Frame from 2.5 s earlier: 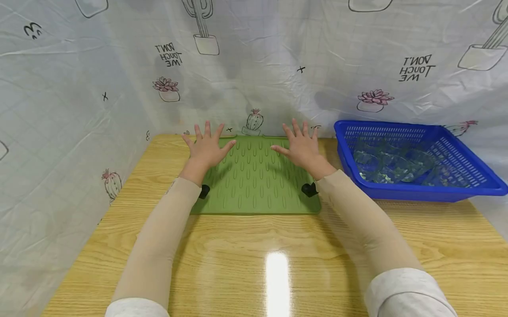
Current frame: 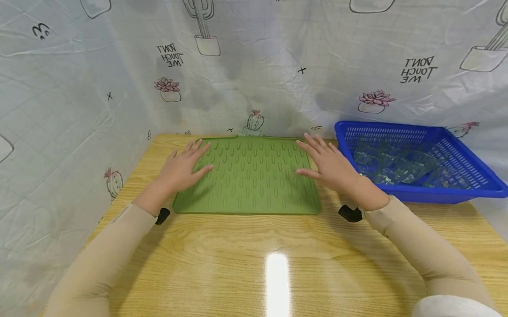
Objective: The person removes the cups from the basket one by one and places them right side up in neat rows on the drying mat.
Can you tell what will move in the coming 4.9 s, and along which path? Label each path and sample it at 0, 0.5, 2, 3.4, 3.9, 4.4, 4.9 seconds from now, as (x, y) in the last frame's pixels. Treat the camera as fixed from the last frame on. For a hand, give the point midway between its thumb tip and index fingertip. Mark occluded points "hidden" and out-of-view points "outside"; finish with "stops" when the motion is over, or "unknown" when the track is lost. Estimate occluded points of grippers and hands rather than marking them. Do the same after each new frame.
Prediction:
left hand: (208, 154) (200, 163) (191, 183) (191, 185) unknown
right hand: (296, 157) (319, 151) (358, 156) (361, 166) stops

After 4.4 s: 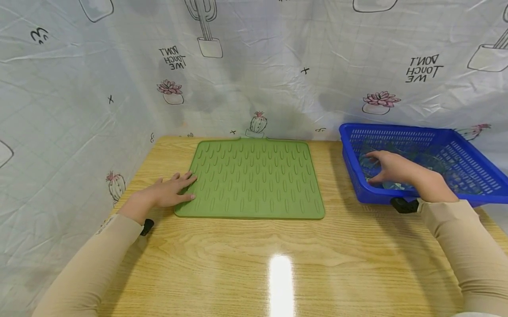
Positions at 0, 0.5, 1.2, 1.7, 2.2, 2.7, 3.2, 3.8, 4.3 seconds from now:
clear glass cup: (375, 169) (376, 168) (377, 166) (379, 167) (381, 163) (383, 157) (381, 153) (371, 147) (360, 138)
right hand: (366, 170) (365, 166) (369, 159) (371, 161) (376, 155) (379, 151) (376, 145) (363, 138) (354, 126)

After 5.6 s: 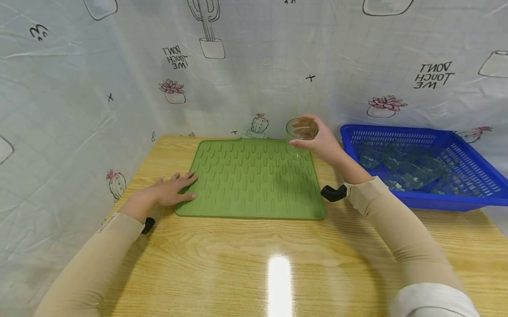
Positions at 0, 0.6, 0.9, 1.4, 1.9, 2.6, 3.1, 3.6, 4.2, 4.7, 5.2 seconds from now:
clear glass cup: (300, 137) (275, 146) (264, 149) (250, 154) (240, 154) (231, 155) (229, 154) stops
right hand: (293, 128) (268, 138) (257, 141) (242, 145) (231, 144) (223, 147) (222, 144) (225, 142) (226, 142) (231, 144) (236, 143)

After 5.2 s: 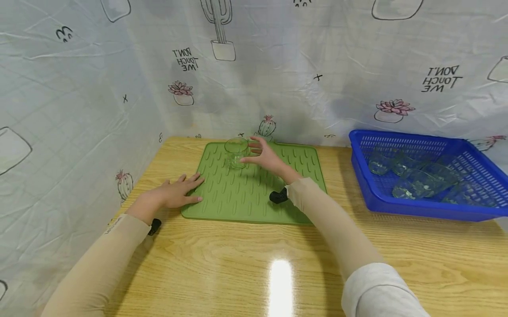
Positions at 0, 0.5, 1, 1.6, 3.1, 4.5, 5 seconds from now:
right hand: (243, 146) (262, 139) (278, 144) (300, 142) (387, 153) (434, 179) (437, 188)

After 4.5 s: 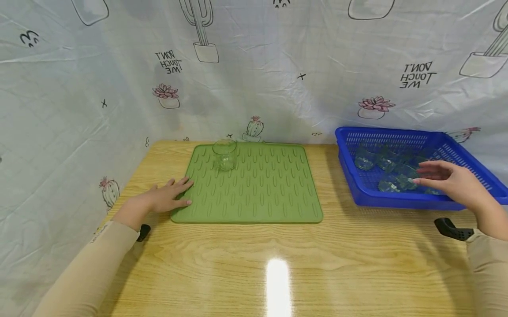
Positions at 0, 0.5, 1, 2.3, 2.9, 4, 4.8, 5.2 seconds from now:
clear glass cup: (395, 177) (395, 177) (395, 177) (386, 175) (383, 175) (382, 173) (381, 167) (377, 163)
right hand: (418, 173) (422, 181) (410, 178) (383, 175) (381, 173) (383, 171) (382, 163) (377, 160)

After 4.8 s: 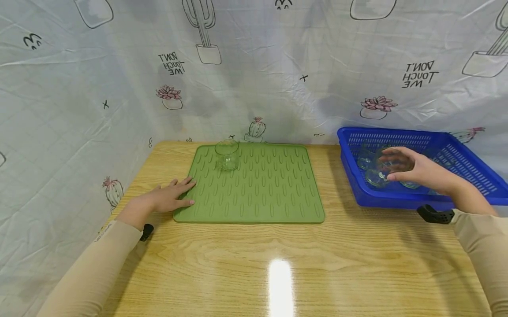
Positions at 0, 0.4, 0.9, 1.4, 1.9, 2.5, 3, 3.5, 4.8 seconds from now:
clear glass cup: (384, 169) (380, 165) (378, 161) (376, 155) (364, 151) (343, 143) (327, 139) (315, 137) (282, 147)
right hand: (385, 164) (380, 161) (376, 158) (373, 150) (359, 145) (339, 135) (322, 133) (311, 133) (276, 142)

